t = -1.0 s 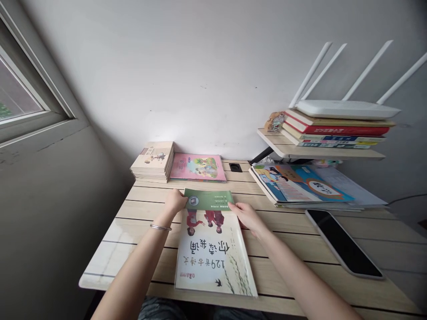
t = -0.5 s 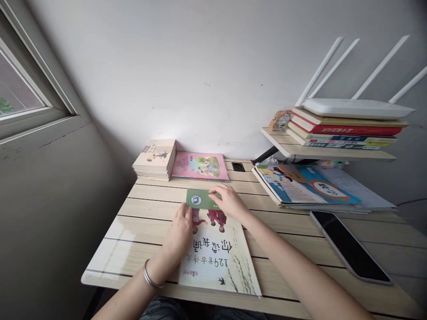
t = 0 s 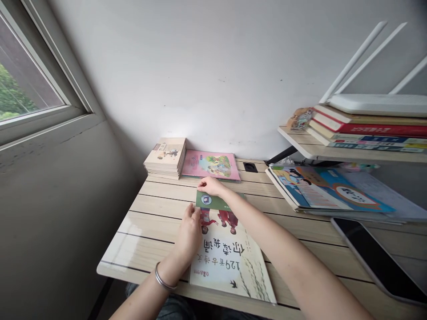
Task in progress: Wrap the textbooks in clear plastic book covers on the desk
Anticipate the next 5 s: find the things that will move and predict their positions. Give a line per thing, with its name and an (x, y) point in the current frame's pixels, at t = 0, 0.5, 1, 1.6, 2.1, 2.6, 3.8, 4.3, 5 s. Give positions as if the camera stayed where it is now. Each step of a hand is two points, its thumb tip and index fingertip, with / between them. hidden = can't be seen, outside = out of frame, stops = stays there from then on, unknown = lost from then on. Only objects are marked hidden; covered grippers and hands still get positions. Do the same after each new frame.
green and white poetry textbook: (225, 237) (225, 237) (225, 237) (225, 237) (227, 235) (237, 238) (231, 199) (216, 169) (211, 162)
left hand: (196, 220)/(202, 210) (195, 223)/(202, 210) (205, 239)/(202, 215) (195, 204)/(192, 199) (197, 204)/(195, 189) (215, 202)/(211, 198) (208, 200)/(211, 200) (217, 174)/(221, 175) (194, 183)/(199, 175)
right hand: (197, 189)/(197, 191) (194, 189)/(196, 191) (188, 190)/(195, 188) (252, 215)/(251, 216) (239, 218)/(236, 212) (228, 206)/(222, 201) (258, 199)/(247, 191) (236, 174)/(236, 174) (230, 168)/(231, 167)

